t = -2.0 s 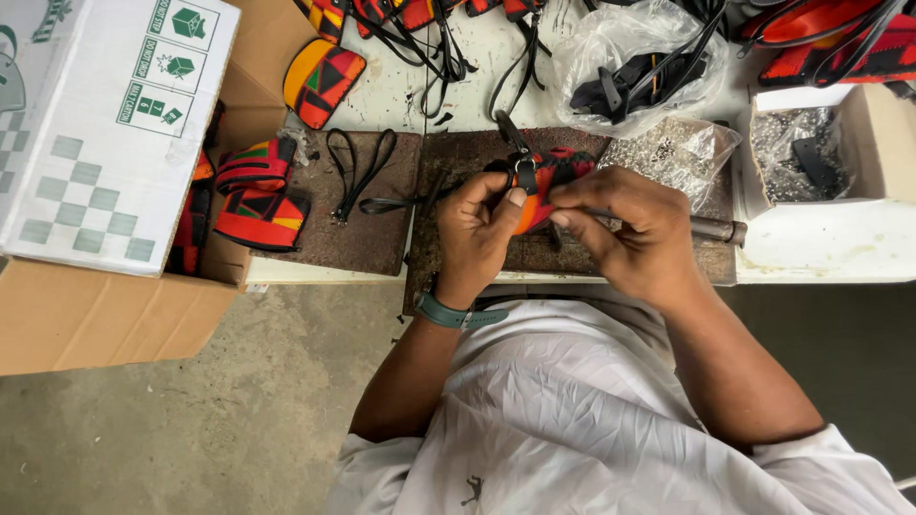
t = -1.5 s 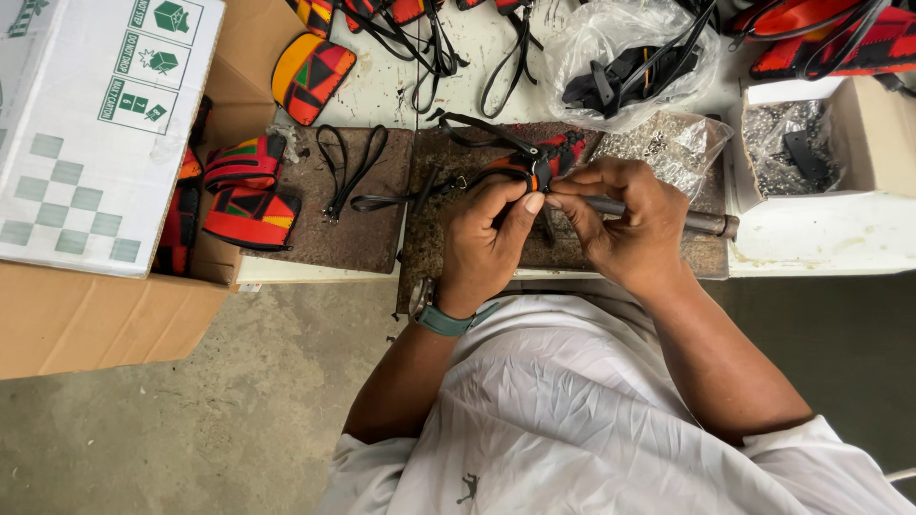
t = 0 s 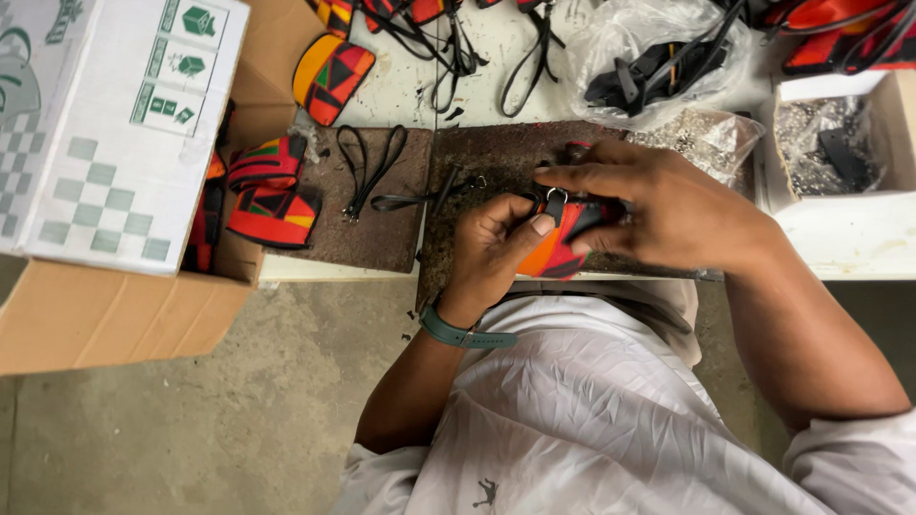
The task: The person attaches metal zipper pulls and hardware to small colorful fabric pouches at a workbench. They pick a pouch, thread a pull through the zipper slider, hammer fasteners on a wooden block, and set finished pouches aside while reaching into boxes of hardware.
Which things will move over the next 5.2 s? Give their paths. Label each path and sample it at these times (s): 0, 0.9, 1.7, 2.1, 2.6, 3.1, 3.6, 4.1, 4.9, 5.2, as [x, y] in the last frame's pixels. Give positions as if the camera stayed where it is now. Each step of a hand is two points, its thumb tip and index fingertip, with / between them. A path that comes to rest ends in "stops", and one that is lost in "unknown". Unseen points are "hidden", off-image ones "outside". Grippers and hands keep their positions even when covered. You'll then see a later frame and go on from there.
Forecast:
orange-banded patterned pouch with wrist strap: [558, 236] [464, 341] [469, 317] [469, 318] [475, 313] [474, 313] [476, 311] [477, 309] [487, 302] [469, 316]
metal hammer: [639, 206] [639, 206] [639, 206] [639, 206] [639, 206] [604, 173] [517, 229] [511, 237] [608, 212] [608, 212]
small metal punch: [447, 189] [451, 179] [439, 287] [442, 290] [455, 295] [454, 292] [455, 288] [461, 285] [454, 279] [444, 296]
left hand: [544, 222]/[546, 222] [446, 190]/[441, 187] [456, 294]/[454, 282] [459, 298]/[457, 285] [459, 301]/[462, 287] [460, 293]/[461, 284] [463, 293]/[462, 283] [467, 291]/[460, 281] [472, 280]/[469, 268] [473, 308]/[472, 278]
right hand: [586, 261]/[546, 181] [504, 348]/[502, 339] [501, 327]/[493, 318] [498, 325]/[492, 317] [554, 272]/[559, 237] [599, 194]/[615, 167] [563, 229]/[552, 204] [563, 211]/[544, 183] [523, 279]/[507, 256] [490, 268]/[488, 249]

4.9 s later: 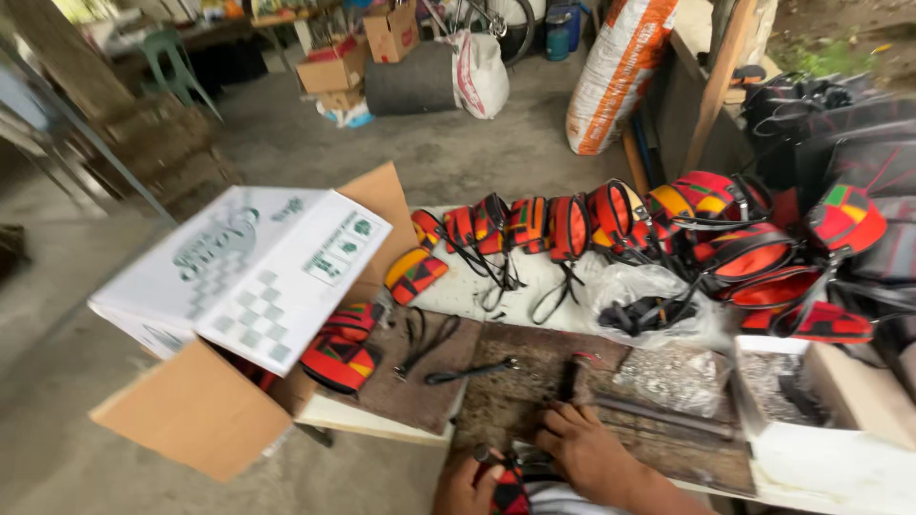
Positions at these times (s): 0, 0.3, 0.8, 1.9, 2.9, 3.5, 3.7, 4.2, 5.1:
orange-banded patterned pouch with wrist strap: [510, 491] [495, 494] [490, 501] [477, 489] [497, 479] stops
metal hammer: [627, 406] [627, 406] [627, 406] [627, 406] [627, 406] [627, 411] [616, 405] [670, 311] [605, 376]
small metal punch: [484, 456] [479, 464] [483, 470] [366, 473] [476, 447] [484, 460] stops
left hand: [499, 463]/[497, 451] [501, 485]/[503, 456] [498, 483]/[497, 475] [383, 484]/[382, 472] [488, 460]/[487, 448] [486, 472]/[492, 459] stops
right hand: [550, 464]/[538, 437] [525, 442]/[524, 425] outside/[513, 490] outside/[516, 495] outside/[488, 491] [629, 427]/[635, 407] [623, 417]/[630, 405] [636, 349]/[629, 347] [619, 401]/[617, 376]

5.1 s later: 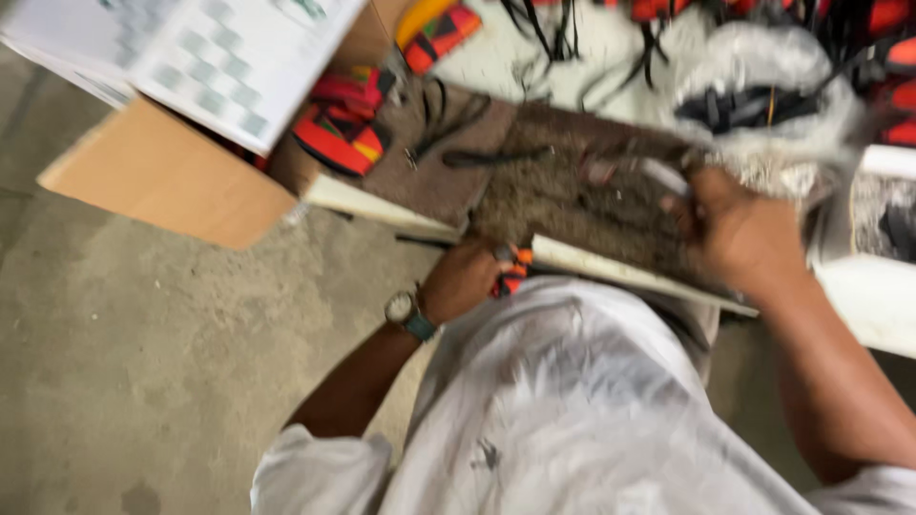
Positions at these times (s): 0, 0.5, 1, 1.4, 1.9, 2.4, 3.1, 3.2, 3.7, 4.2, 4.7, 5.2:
orange-banded patterned pouch with wrist strap: [511, 272] [507, 278] [480, 280] [629, 237] [624, 135] [599, 150] [594, 153] [592, 154] [613, 163] [567, 192] outside outside
metal hammer: [666, 179] [678, 218] stops
small metal punch: [502, 255] [490, 252] [481, 213] [485, 101] hidden hidden hidden hidden hidden hidden hidden hidden
left hand: [503, 265]/[512, 257] [504, 261]/[506, 250] [498, 222]/[494, 225] [509, 137]/[491, 135] [556, 123]/[578, 110] [594, 166]/[584, 92] [580, 169]/[583, 123] [582, 168]/[585, 128] [602, 187]/[627, 178] [557, 164]/[548, 126] [576, 122]/[578, 94] [610, 161]/[604, 135]
right hand: [670, 209]/[678, 180] [617, 259]/[622, 228] [515, 308]/[487, 291] [696, 255]/[706, 219] [697, 187]/[717, 171] [764, 134]/[744, 115] [780, 141]/[756, 130] [779, 137]/[756, 127] [805, 132]/[790, 121] [726, 222]/[729, 188] [846, 57]/[885, 38] outside

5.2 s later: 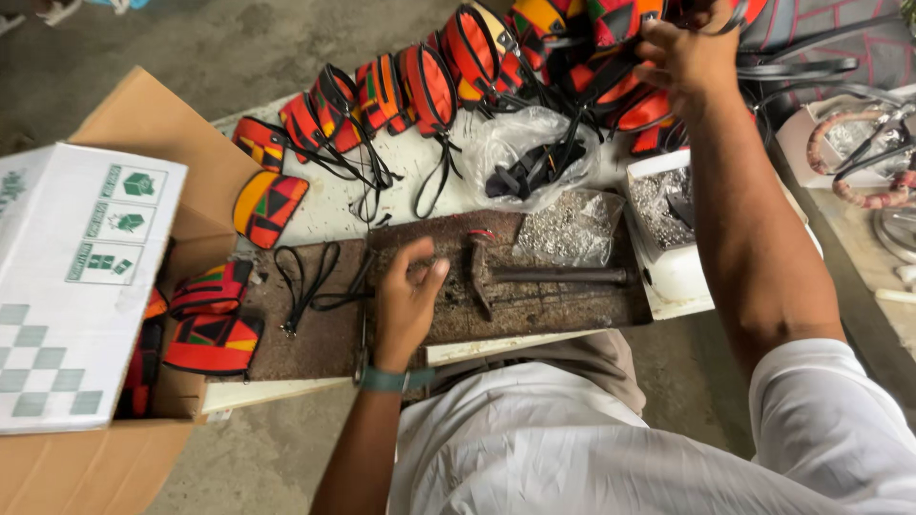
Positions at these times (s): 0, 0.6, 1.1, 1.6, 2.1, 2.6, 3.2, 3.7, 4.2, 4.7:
yellow-banded patterned pouch: [269, 207] [269, 207] [269, 207] [269, 207] [269, 207] [274, 193] [429, 241] [448, 231] [439, 231] [450, 245]
left hand: [446, 262]/[433, 240] [522, 220]/[511, 180] [502, 263]/[493, 233] [372, 193]/[357, 195] [356, 187]/[342, 194] [267, 197]/[226, 188] [364, 260]/[354, 247] [422, 270]/[408, 241] [443, 301]/[423, 272] [419, 286]/[399, 231]
right hand: [644, 18]/outside [679, 109]/[682, 60] [479, 156]/[491, 153] [465, 158]/[476, 151] [466, 161]/[476, 154] [470, 165]/[477, 157] [433, 251]/[438, 188] [475, 255]/[493, 197] [471, 257]/[464, 244] [487, 250]/[469, 245]

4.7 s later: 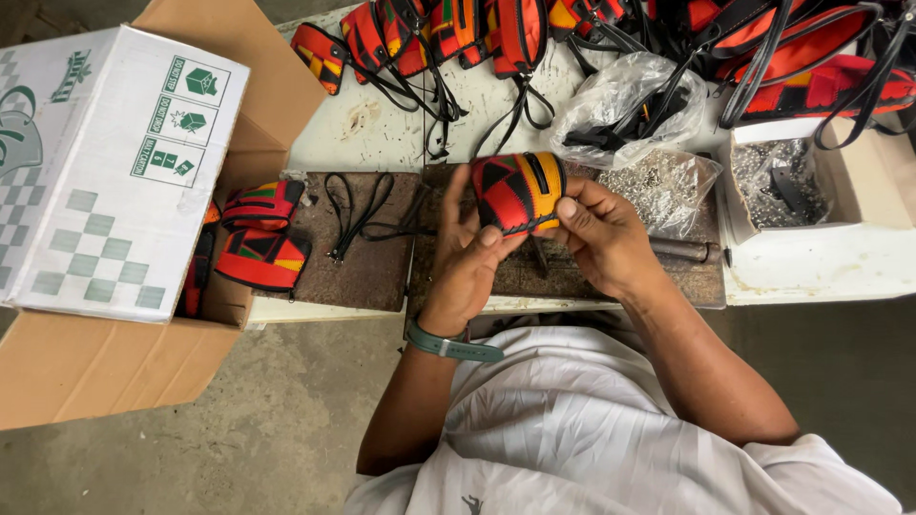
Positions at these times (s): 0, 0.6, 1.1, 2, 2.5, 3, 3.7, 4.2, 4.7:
yellow-banded patterned pouch: [518, 192] [521, 208] [545, 213] [555, 211] [542, 221] [550, 204] [525, 207] stops
yellow lighter: hidden hidden outside hidden hidden hidden [675, 199] [642, 225] [638, 229]
left hand: [489, 231]/[468, 168] [520, 239]/[490, 207] [627, 241]/[544, 173] [556, 182]/[557, 187] [504, 172]/[537, 166] [569, 213]/[554, 184] [560, 214]/[528, 191] [563, 222]/[541, 196] [565, 230]/[547, 204]
right hand: [565, 202]/[544, 194] [565, 188]/[539, 186] [596, 242]/[599, 210] outside unknown

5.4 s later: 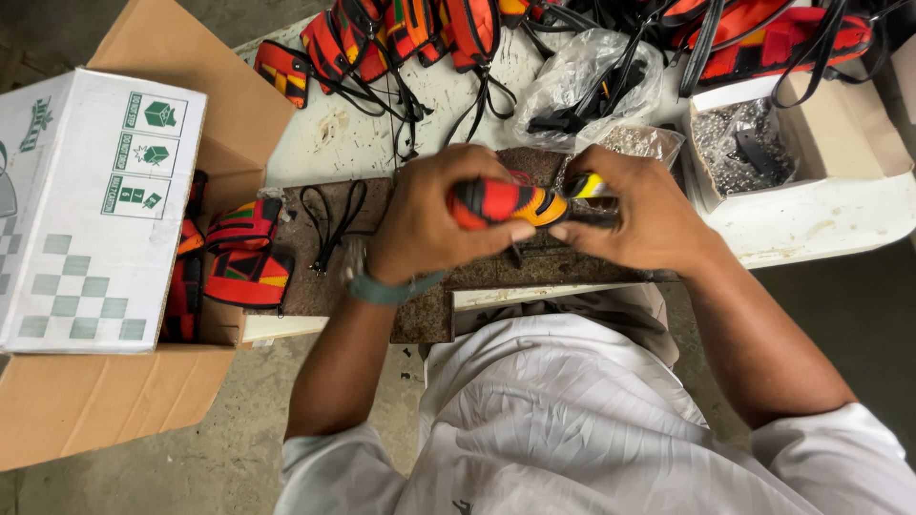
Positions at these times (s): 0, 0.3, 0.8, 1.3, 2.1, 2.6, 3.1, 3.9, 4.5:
yellow-banded patterned pouch: [504, 205] [518, 208] [515, 211] [560, 142] [542, 162] [514, 162] [497, 175] [505, 201] [502, 204]
yellow lighter: [587, 186] [615, 182] [593, 220] [637, 139] [614, 168] [617, 170] [633, 150] [596, 166] [594, 172]
left hand: [524, 239]/[498, 191] [544, 272]/[547, 237] [485, 182]/[483, 146] [492, 206]/[487, 139] [510, 199]/[514, 181] [501, 190]/[470, 166] [456, 187]/[453, 169] [461, 199]/[467, 182] [461, 202]/[460, 179]
right hand: [572, 223]/[580, 195] [585, 212]/[596, 213] [555, 262]/[553, 235] [607, 138]/[575, 122] [556, 166]/[573, 138] [568, 164]/[590, 140] [609, 158]/[600, 149] [577, 186]/[597, 162] [584, 200]/[598, 163]

